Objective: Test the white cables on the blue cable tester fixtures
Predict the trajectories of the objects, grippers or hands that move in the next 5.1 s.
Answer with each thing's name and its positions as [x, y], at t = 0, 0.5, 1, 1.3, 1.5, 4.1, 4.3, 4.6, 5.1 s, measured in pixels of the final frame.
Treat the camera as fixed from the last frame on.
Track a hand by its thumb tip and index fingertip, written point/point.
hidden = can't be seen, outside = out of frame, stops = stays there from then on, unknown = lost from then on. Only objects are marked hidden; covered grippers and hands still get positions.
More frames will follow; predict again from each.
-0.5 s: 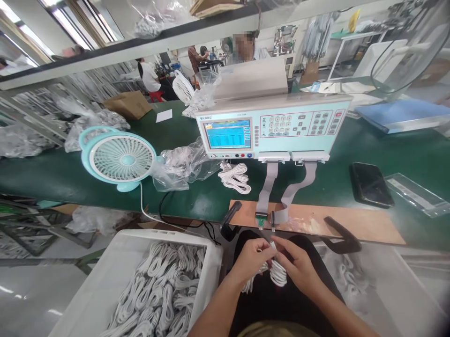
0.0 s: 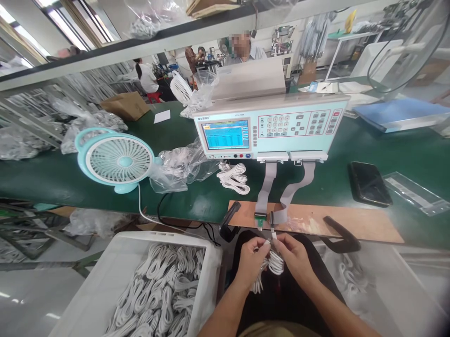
coiled white cable: [276, 261] [267, 259] [271, 253] [271, 253] [272, 255] hidden hidden hidden hidden
coiled white cable: [257, 280] [242, 274] [254, 273] [255, 272] [256, 271] [271, 259] stops
left hand: [270, 244]/[270, 250] [260, 242]/[260, 253] [260, 234]/[263, 245] [263, 236]/[265, 246] [262, 235]/[265, 246] [271, 244]/[269, 249] [266, 237]/[265, 243] stops
right hand: [273, 239]/[272, 245] [270, 235]/[273, 244] [270, 236]/[270, 240] [270, 236]/[269, 240] [270, 236]/[268, 238] [277, 247]/[277, 252] [273, 241]/[274, 247] [272, 240]/[275, 246] [270, 237]/[274, 244]

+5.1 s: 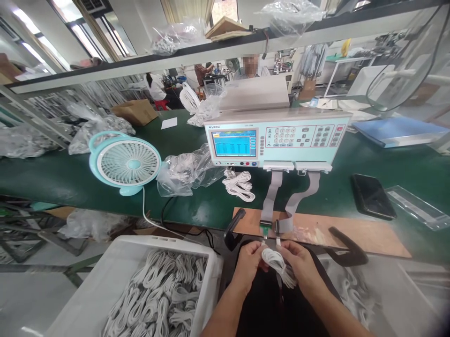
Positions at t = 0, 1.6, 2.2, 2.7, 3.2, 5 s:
coiled white cable: [278, 266] hidden hidden [275, 262] [279, 280] hidden
coiled white cable: hidden hidden hidden [258, 267] [264, 281] [277, 266]
coiled white cable: hidden hidden hidden [249, 270] [255, 296] [263, 294]
left hand: [269, 244]/[269, 254] [156, 269]/[152, 260] unknown

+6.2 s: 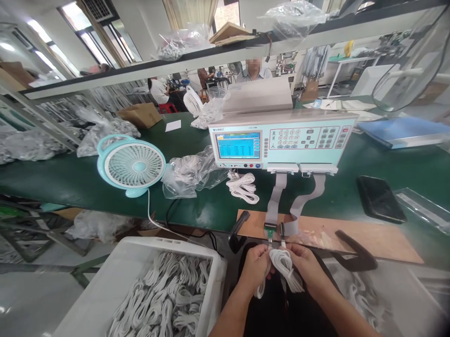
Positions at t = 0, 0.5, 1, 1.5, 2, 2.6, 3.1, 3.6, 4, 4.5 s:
coiled white cable: [285, 268] [281, 263] [282, 260] [281, 257] hidden hidden hidden hidden hidden hidden
coiled white cable: [261, 286] [267, 283] [273, 289] [278, 295] [286, 303] [299, 292] [300, 289] [291, 274] [289, 270] [287, 268]
left hand: [274, 250]/[277, 259] [273, 243]/[277, 253] [272, 240]/[271, 250] [274, 240]/[271, 253] [281, 267]/[282, 263] [295, 277]/[291, 269] [284, 270]/[286, 272] [280, 253]/[276, 259] [278, 253]/[279, 262] [275, 254]/[272, 267]

